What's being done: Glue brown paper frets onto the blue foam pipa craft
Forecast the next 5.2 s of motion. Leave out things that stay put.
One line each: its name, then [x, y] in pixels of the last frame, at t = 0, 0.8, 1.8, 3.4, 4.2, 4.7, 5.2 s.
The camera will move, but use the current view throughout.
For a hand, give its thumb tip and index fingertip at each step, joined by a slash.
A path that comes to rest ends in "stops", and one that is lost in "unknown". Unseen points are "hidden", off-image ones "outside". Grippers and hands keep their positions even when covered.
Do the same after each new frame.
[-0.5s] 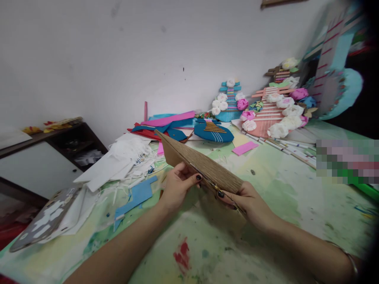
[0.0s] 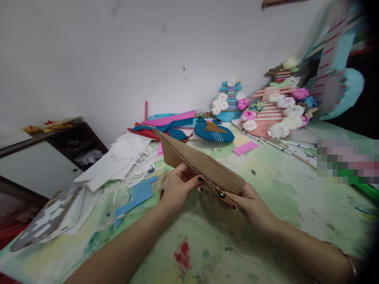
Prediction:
brown crepe paper sheet: [204, 166] [205, 167] [207, 167] [211, 169] [218, 175] [222, 176] [223, 170]
left hand: [206, 178]/[201, 171] [208, 181]/[203, 173] [196, 169]/[194, 169] [200, 172]/[193, 156] [208, 179]/[201, 169] [213, 184]/[204, 173] [215, 182]/[209, 163]
right hand: [219, 192]/[219, 190] [220, 193]/[213, 175] [221, 191]/[219, 170] [223, 195]/[214, 184] [223, 195]/[217, 190] [222, 192]/[215, 192] [225, 193]/[217, 185]

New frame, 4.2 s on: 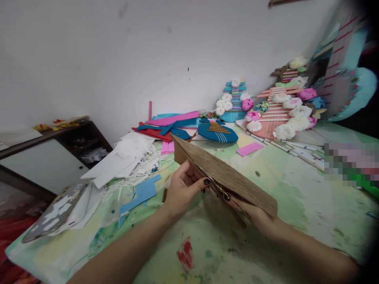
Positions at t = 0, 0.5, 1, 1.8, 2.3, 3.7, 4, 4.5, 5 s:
brown crepe paper sheet: [222, 175] [225, 176] [226, 171] [267, 156] [268, 155] [271, 151] [273, 151] stops
gold-handled scissors: [222, 192] [223, 192] [227, 190] [254, 166] [259, 162] [263, 160] [264, 160] stops
thin brown paper strip: [218, 196] [221, 199] [224, 197] [257, 170] [257, 172] [259, 167] [260, 167] [260, 167] [264, 166]
left hand: [212, 180]/[205, 169] [217, 184]/[208, 173] [219, 182]/[213, 163] [250, 129]/[244, 116] [251, 133]/[239, 121] [257, 140]/[241, 113] [260, 139]/[243, 113] [259, 140]/[244, 115] [265, 146]/[252, 118]
right hand: [227, 196]/[220, 191] [226, 192]/[218, 192] [229, 194]/[220, 185] [258, 172]/[244, 171] [265, 168]/[252, 162] [264, 164]/[253, 152] [262, 164]/[253, 149] [261, 165]/[253, 148] [263, 165]/[257, 146]

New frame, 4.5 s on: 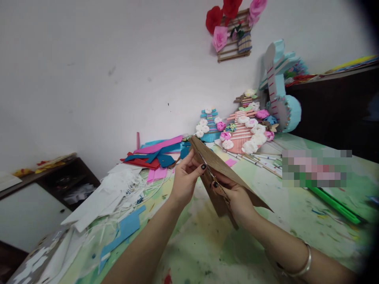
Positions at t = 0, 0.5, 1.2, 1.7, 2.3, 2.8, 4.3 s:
brown crepe paper sheet: [222, 170] [223, 169] [220, 168] [213, 188] [214, 192] [214, 193] [199, 188]
thin brown paper strip: [213, 185] [215, 184] [216, 186] [216, 186] [218, 188] [221, 190] [205, 175]
left hand: [207, 166]/[199, 146] [211, 169]/[204, 148] [215, 171]/[200, 144] [215, 172]/[200, 145] [219, 175]/[203, 145] [221, 177]/[207, 147] [198, 163]/[197, 158]

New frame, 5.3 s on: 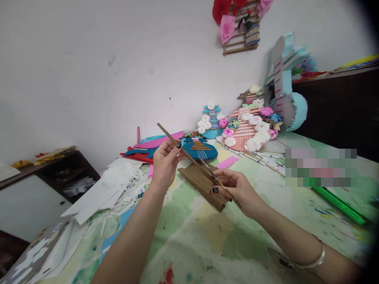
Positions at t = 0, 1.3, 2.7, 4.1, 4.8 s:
gold-handled scissors: [214, 178] [216, 181] [217, 183] [213, 188] [214, 187]
thin brown paper strip: [195, 163] [187, 151] [186, 154] [192, 159] [192, 158]
left hand: [184, 146]/[181, 142] [195, 159]/[194, 152] [198, 163]/[196, 159] stops
right hand: [213, 190]/[213, 179] [205, 193]/[209, 178] [204, 196]/[209, 183] [207, 197]/[202, 173] [215, 194]/[203, 172]

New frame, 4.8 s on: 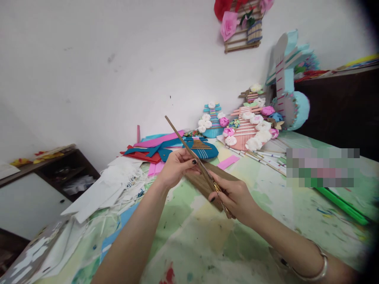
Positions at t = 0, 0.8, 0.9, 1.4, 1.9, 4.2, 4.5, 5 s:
brown crepe paper sheet: [203, 183] [203, 183] [203, 183] [203, 183] [203, 183] [257, 162] [252, 161] [252, 161]
gold-handled scissors: [215, 187] [215, 186] [214, 186] [219, 181] [237, 172] [241, 174] stops
thin brown paper strip: [193, 157] [193, 156] [193, 156] [189, 154] [182, 145] [155, 186] [162, 193] [171, 196]
blue foam pipa craft: [202, 150] [202, 150] [202, 150] [202, 150] [202, 150] [202, 150] [200, 204] [198, 204]
left hand: [199, 162]/[198, 158] [201, 164]/[199, 160] [201, 163]/[199, 160] [200, 161]/[197, 159] [192, 154]/[188, 153] [168, 179]/[163, 187] [167, 209]/[160, 210] [157, 209]/[158, 206]
right hand: [216, 194]/[204, 171] [216, 194]/[202, 175] [215, 194]/[202, 175] [218, 187]/[207, 170] [242, 175]/[238, 169] [241, 153]/[241, 153] [231, 172]/[233, 169] [239, 179]/[234, 174]

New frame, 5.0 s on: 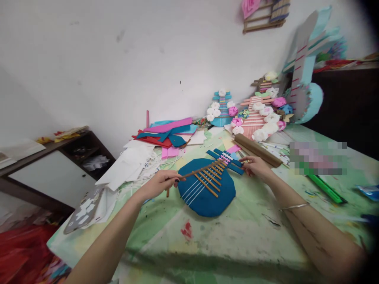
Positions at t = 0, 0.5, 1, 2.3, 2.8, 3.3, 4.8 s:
thin brown paper strip: [189, 174] [220, 197] [213, 195] [214, 198] [214, 200] [213, 200] [211, 194]
left hand: [179, 183]/[180, 181] [202, 185]/[203, 187] [186, 172]/[187, 169] [187, 175]/[188, 173] [186, 174]/[188, 175] [208, 202]/[216, 203] [215, 194]/[218, 195]
right hand: [244, 165]/[239, 161] [228, 205]/[218, 197] [232, 214]/[223, 202] [223, 205]/[220, 205] [222, 204]/[218, 206] [220, 206]/[217, 209] unknown

